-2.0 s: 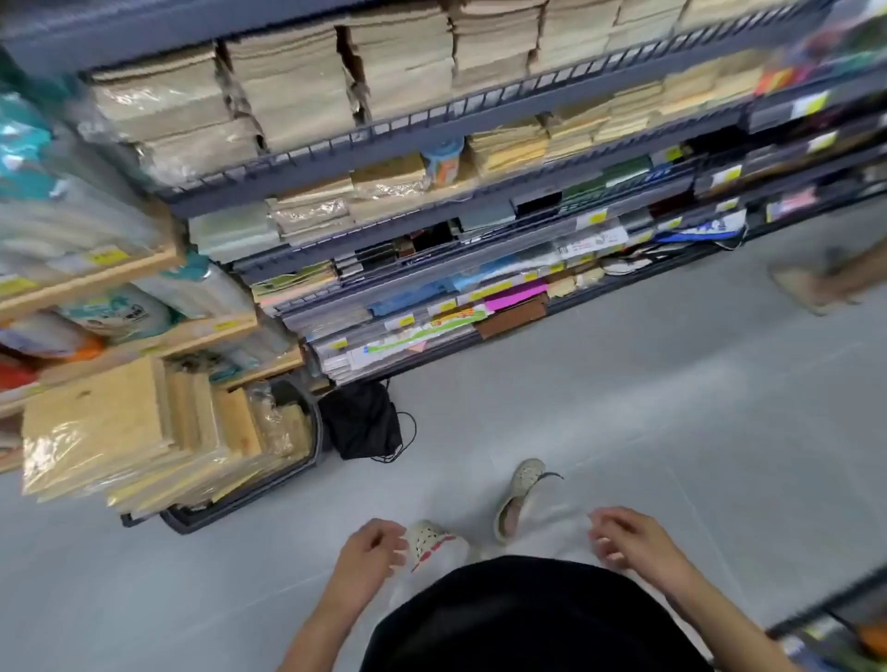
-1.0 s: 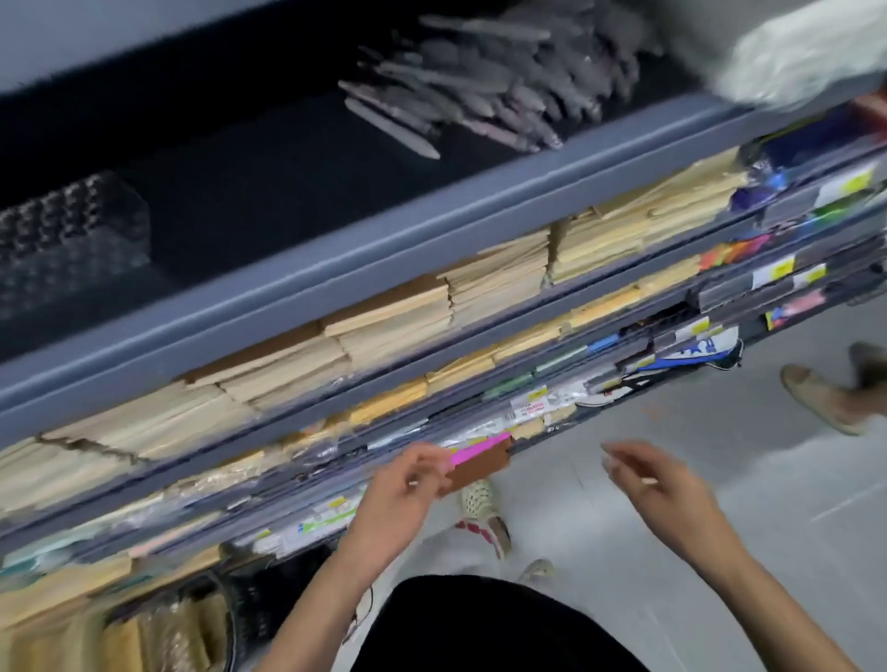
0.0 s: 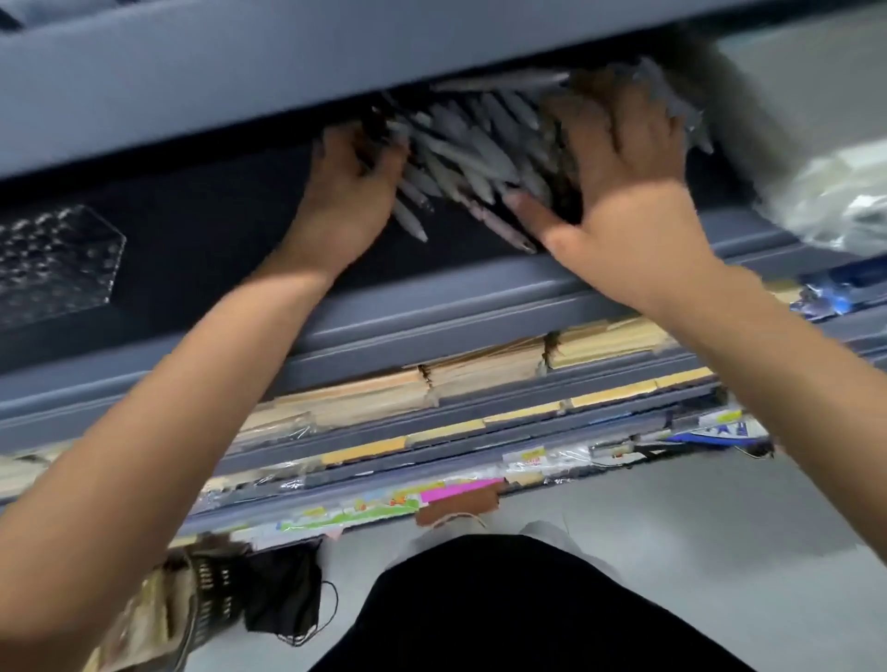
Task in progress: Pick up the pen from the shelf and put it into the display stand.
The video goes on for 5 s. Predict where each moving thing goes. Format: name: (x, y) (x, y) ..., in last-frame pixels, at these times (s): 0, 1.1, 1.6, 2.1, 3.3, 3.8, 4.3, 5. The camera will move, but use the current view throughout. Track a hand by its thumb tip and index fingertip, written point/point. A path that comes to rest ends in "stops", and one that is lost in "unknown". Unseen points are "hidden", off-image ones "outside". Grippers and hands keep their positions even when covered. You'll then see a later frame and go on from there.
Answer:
bunch of grey and pink pens: (423, 163) (419, 162) (419, 163) (427, 165) hidden (412, 187) (411, 188) (378, 190)
left hand: (397, 141)/(381, 142) (423, 83)/(419, 84) (411, 86)/(418, 89) (425, 82)/(429, 91) unknown
right hand: (518, 190)/(560, 102) (520, 243)/(509, 145) (491, 244)/(509, 119) (480, 216)/(514, 118) (555, 173)/(550, 152) (557, 178)/(547, 153) (552, 162)/(543, 159) (507, 156)/(528, 118)

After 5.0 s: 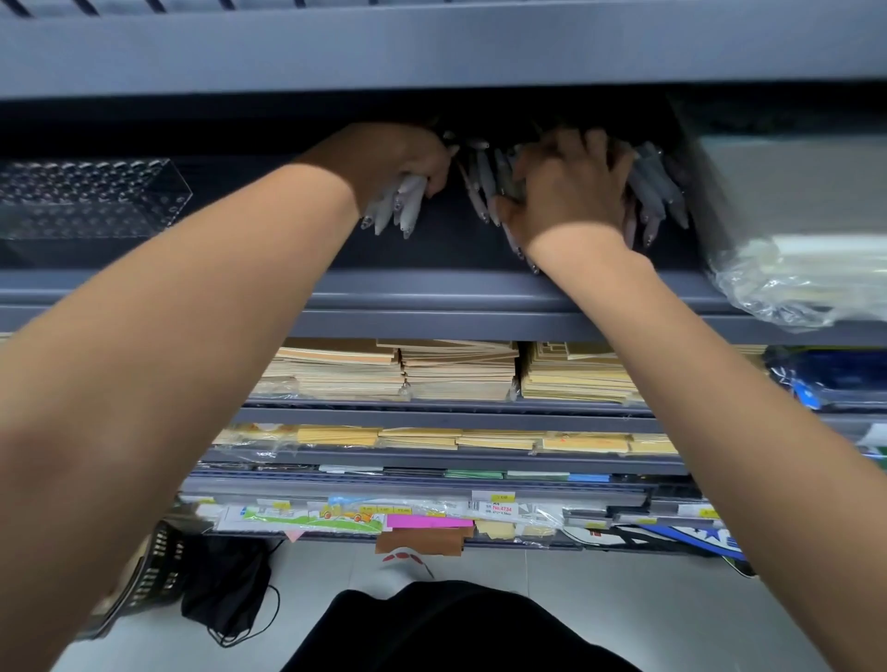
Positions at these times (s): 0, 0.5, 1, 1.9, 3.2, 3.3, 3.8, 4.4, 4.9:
bunch of grey and pink pens: (398, 197) (364, 181) (362, 184) (218, 250) outside outside outside outside outside
light grey pen: hidden hidden hidden (418, 230) outside outside outside outside outside
pink patterned pen: hidden hidden hidden (254, 251) outside outside outside outside outside
left hand: (420, 195)/(391, 226) (384, 173)/(386, 208) (390, 161)/(382, 168) (238, 201)/(236, 208) outside outside outside outside outside
right hand: (508, 190)/(533, 166) (538, 163)/(553, 156) (504, 231)/(549, 226) (394, 299)/(396, 295) outside outside outside outside outside

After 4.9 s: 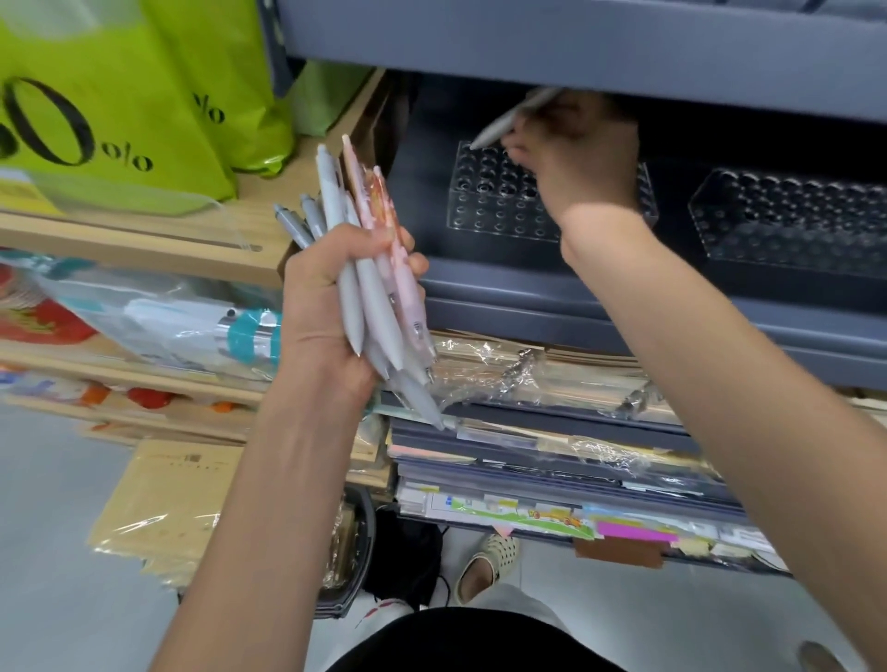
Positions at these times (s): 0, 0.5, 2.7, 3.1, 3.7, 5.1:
bunch of grey and pink pens: (374, 277) (376, 286) (550, 302) (564, 293) (593, 331) (615, 331)
light grey pen: (516, 116) (476, 125) (508, 124) stops
pink patterned pen: (380, 238) (382, 247) hidden (753, 159) (752, 157) (759, 149)
pink patterned pen: hidden hidden (616, 249) (634, 245) (684, 278) (724, 261)
light grey pen: hidden hidden (533, 268) (544, 261) (577, 294) (599, 292)
left hand: (395, 238)/(404, 234) (402, 244)/(407, 239) (592, 273)/(602, 274) (599, 261)/(611, 268) (635, 301)/(651, 301) (643, 281)/(665, 289)
right hand: (524, 119)/(525, 120) (477, 103)/(480, 120) unknown

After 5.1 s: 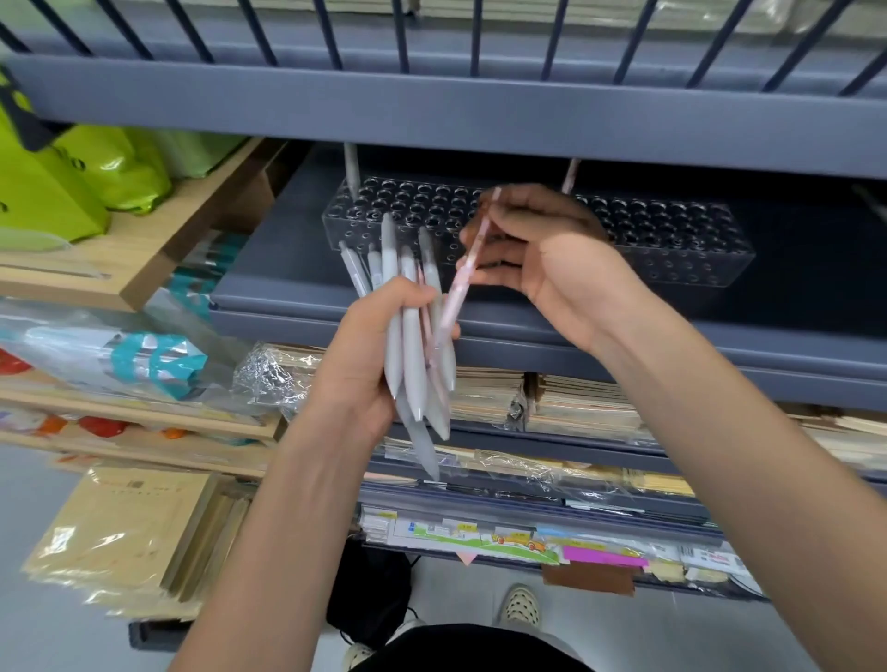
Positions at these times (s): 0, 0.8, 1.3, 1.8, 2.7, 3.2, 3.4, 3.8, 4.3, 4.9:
bunch of grey and pink pens: (412, 339) (409, 340) (406, 342) (393, 346) (227, 381) (184, 379) (187, 382) (196, 387) (201, 391) (234, 401)
pink patterned pen: (466, 272) (596, 188) hidden hidden (502, 196) stops
light grey pen: (392, 305) (391, 308) (391, 308) (373, 316) (376, 197) (332, 165) (331, 166) (339, 167) (338, 168) (289, 174)
light grey pen: hidden hidden hidden (390, 348) (188, 350) (140, 351) (142, 355) (153, 360) (162, 364) (203, 366)
left hand: (437, 293)/(450, 300) (436, 301)/(446, 299) (436, 302)/(441, 298) (422, 319)/(439, 319) (256, 356)/(267, 334) (210, 354)/(224, 329) (213, 358)/(226, 334) (223, 366)/(236, 345) (231, 369)/(245, 344) (277, 372)/(276, 355)
right hand: (488, 213)/(480, 207) (664, 178)/(649, 159) unknown

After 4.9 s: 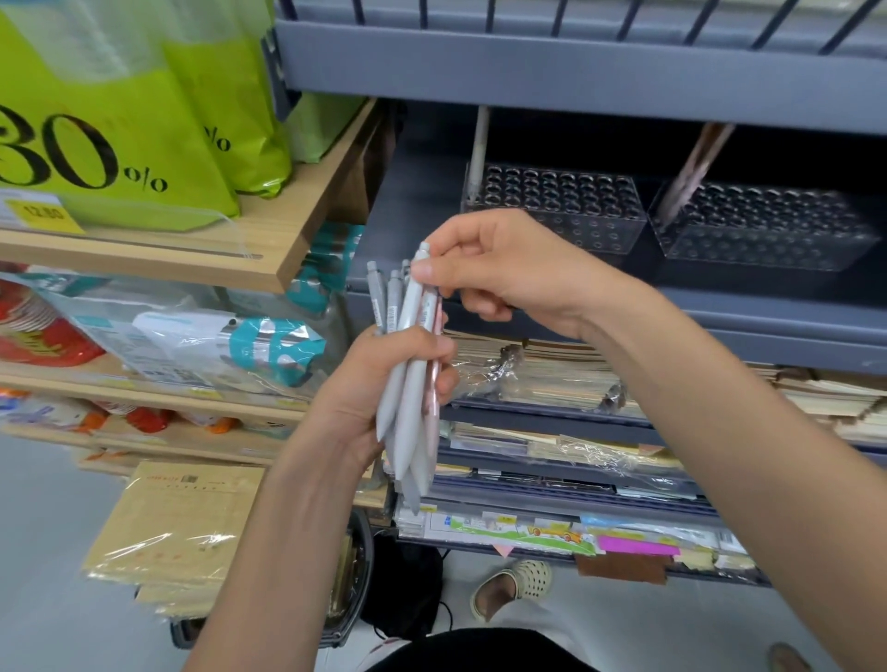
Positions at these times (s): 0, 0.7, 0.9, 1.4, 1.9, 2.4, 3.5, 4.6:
bunch of grey and pink pens: (410, 377) (435, 373) (431, 368) (422, 371) (410, 370) (399, 374) (395, 393) (404, 369)
light grey pen: (402, 339) (424, 312) (424, 302) (432, 257) (536, 157) (500, 151) (480, 165) (480, 165)
light grey pen: (413, 381) (438, 376) (437, 368) (424, 362) (417, 364) (403, 368) (411, 392) (482, 231)
left hand: (454, 348)/(446, 332) (472, 335)/(467, 315) (472, 334)/(465, 310) (463, 332)/(461, 307) (449, 337)/(445, 315) (434, 341)/(431, 319) (453, 352)/(435, 347) (443, 305)/(437, 317)
right hand: (416, 270)/(420, 274) (442, 238)/(446, 248) (437, 224)/(438, 232) (461, 184)/(456, 178) (611, 139)/(614, 125) (539, 98)/(540, 116) (421, 278)/(438, 295) (504, 196)/(499, 197)

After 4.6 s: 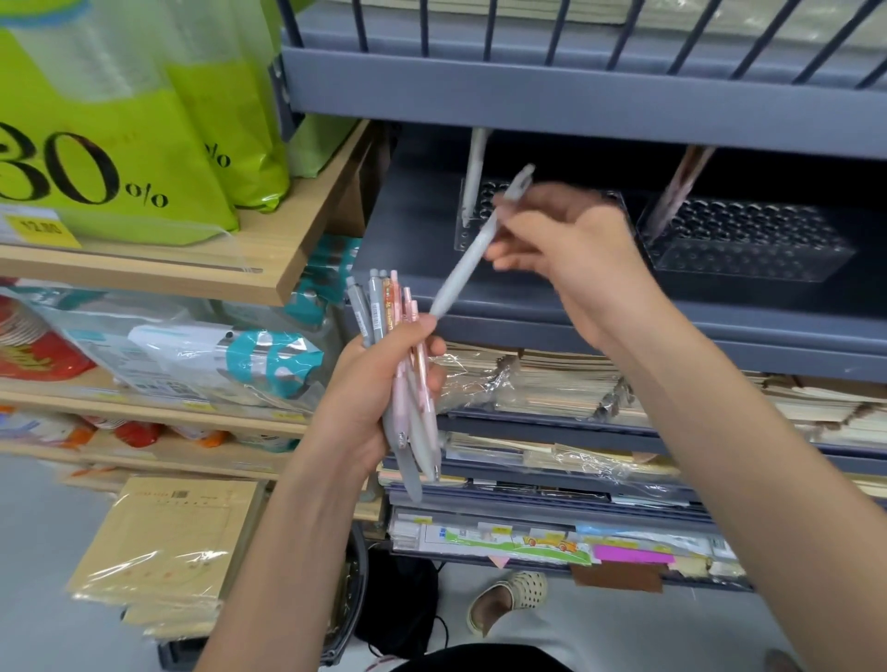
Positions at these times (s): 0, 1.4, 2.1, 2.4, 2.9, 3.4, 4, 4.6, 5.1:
bunch of grey and pink pens: (405, 381) (376, 385) (379, 395) (385, 405) (472, 392) (560, 371) (592, 372) (587, 379) (585, 383)
light grey pen: (480, 245) (470, 189) (475, 195) stops
pink patterned pen: (423, 381) (394, 388) (397, 395) (409, 416) (502, 413) (623, 308) (747, 202) (691, 207) (682, 206)
left hand: (443, 318)/(436, 329) (411, 338)/(408, 330) (408, 356)/(408, 338) (430, 365)/(423, 364) (526, 346)/(523, 347) (609, 334)/(587, 332) (628, 347)/(612, 342) (622, 317)/(601, 338) (641, 336)/(603, 341)
right hand: (500, 213)/(496, 213) (470, 148)/(477, 153) (531, 235)/(523, 200) (526, 230)/(521, 210) (506, 324)/(511, 325) (665, 232)/(665, 227) (812, 186)/(807, 178) (705, 161)/(700, 177) (685, 177)/(693, 194)

